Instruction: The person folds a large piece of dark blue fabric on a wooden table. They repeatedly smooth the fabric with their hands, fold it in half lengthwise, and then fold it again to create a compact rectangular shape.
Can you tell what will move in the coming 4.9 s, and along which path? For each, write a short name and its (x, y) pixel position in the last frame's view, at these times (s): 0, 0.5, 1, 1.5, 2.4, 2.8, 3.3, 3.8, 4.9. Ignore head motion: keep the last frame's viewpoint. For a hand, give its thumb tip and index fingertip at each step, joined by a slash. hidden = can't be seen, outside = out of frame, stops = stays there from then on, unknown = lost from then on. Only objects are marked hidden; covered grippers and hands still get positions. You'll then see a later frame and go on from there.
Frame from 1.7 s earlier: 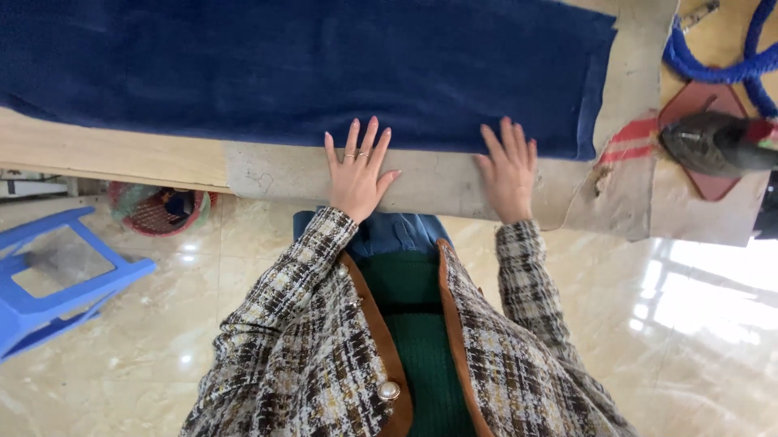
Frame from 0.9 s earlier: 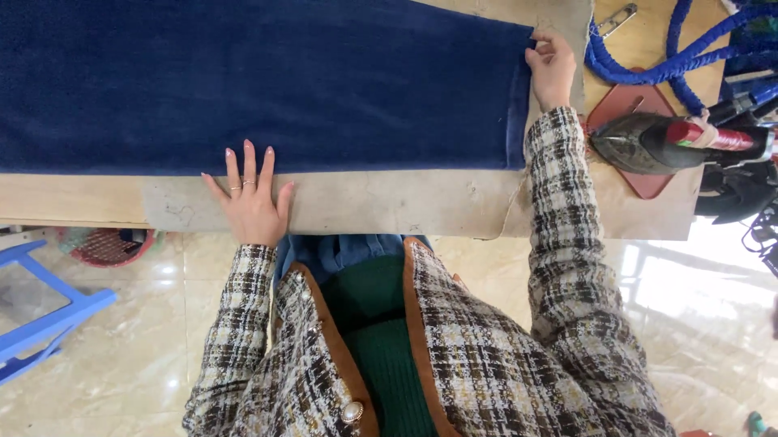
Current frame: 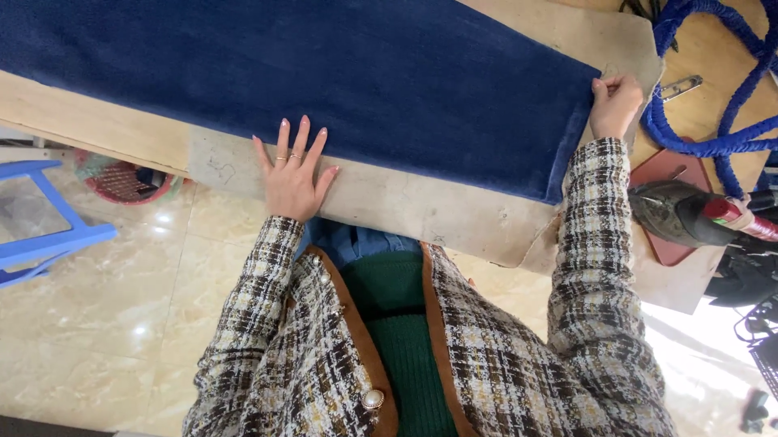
dark blue velvet fabric: (298, 58) (299, 55) (296, 51) (311, 51) (310, 76) (310, 76) (301, 72) (305, 73) (290, 76)
left hand: (339, 165)/(326, 127) (331, 167)/(330, 146) (333, 165)/(332, 150) (337, 159)/(340, 147) (466, 186)/(485, 158) (475, 186)/(489, 162) (462, 172)/(467, 150) (466, 171)/(470, 154) (410, 195)/(405, 161)
right hand: (599, 78)/(602, 83) (383, 114)/(377, 89) (401, 56)/(409, 17) (565, 94)/(591, 72) (550, 181)/(557, 168) (554, 147)/(554, 141) (539, 134)/(544, 146) (544, 142)/(549, 152) (512, 176)/(540, 147)

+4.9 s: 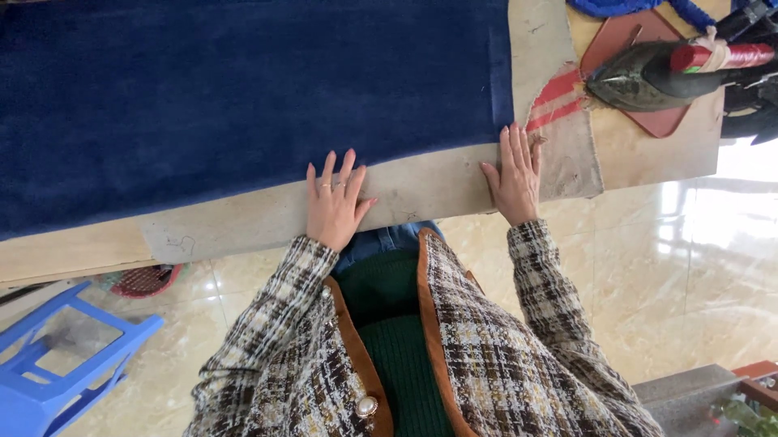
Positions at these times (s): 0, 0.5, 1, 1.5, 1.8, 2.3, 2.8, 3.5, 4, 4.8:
dark blue velvet fabric: (225, 91) (227, 94) (238, 112) (241, 119) (244, 120) (229, 102) (229, 102) (229, 102) (229, 102) (222, 88)
left hand: (375, 197)/(364, 163) (397, 107)/(382, 64) (444, 107)/(441, 59) (463, 139)/(460, 84) (475, 164)/(474, 113) (486, 201)/(494, 168) (417, 223)/(425, 205) (360, 233)/(370, 203) (290, 226)/(267, 203) (53, 201)/(51, 215)
right hand: (479, 163)/(504, 129) (522, 73)/(521, 46) outside (442, 1)/outside (492, 6)/outside (494, 128)/(492, 99) (507, 169)/(530, 138) (438, 197)/(445, 169) (387, 186)/(376, 158) (393, 190)/(386, 163)

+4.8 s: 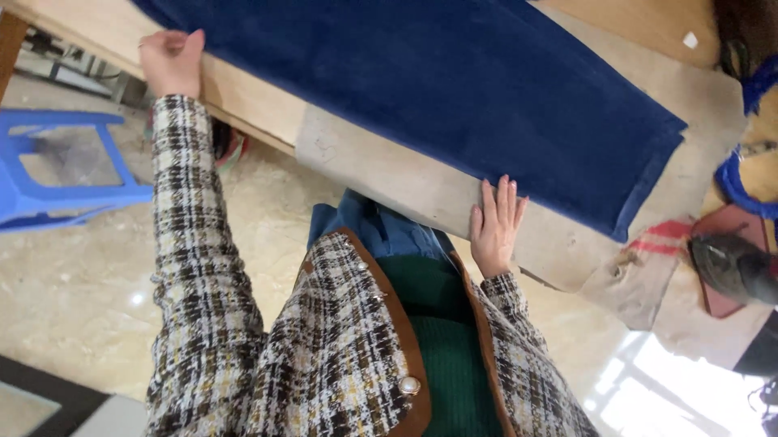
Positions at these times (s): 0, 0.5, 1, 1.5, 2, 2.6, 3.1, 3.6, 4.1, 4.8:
dark blue velvet fabric: (371, 42) (390, 53) (396, 57) (401, 57) (419, 62) (419, 62) (419, 70) (417, 73) stops
left hand: (199, 29)/(188, 38) (180, 43)/(176, 44) (176, 49)/(171, 38) (174, 53)/(172, 38) (277, 63)/(276, 47) (512, 234)/(520, 226) (515, 242)/(521, 239) (566, 231)/(566, 230) (563, 224)/(564, 228) (563, 199)/(561, 199)
right hand: (477, 206)/(486, 181) (472, 209)/(486, 185) (475, 211)/(490, 188) (477, 210)/(491, 188) (559, 230)/(564, 220) (582, 258)/(588, 252) (603, 254)/(610, 250) (604, 254)/(608, 247) (606, 252)/(610, 243) (612, 247)/(615, 238)

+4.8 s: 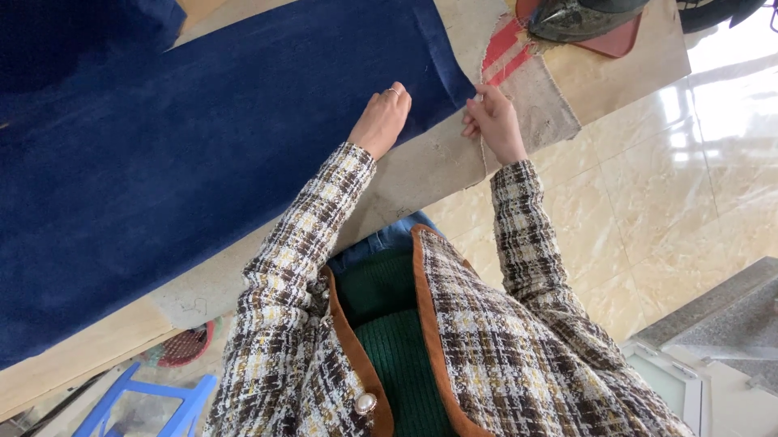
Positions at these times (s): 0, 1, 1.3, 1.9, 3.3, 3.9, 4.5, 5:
dark blue velvet fabric: (204, 148) (199, 148) (201, 146) (200, 147) (189, 147) (180, 151) (163, 154) (163, 154)
left hand: (401, 105)/(401, 107) (404, 113)/(397, 115) (401, 109)/(398, 111) (386, 92)/(384, 95) (396, 143)/(387, 105) (401, 164)/(394, 124) (394, 165)/(386, 125) (391, 167)/(385, 129)
right hand: (469, 99)/(466, 88) (466, 101)/(463, 96) (468, 96)/(464, 97) (465, 88)/(463, 102) (468, 87)/(470, 85) (410, 118)/(418, 83) (437, 126)/(460, 91) (624, 17)/outside

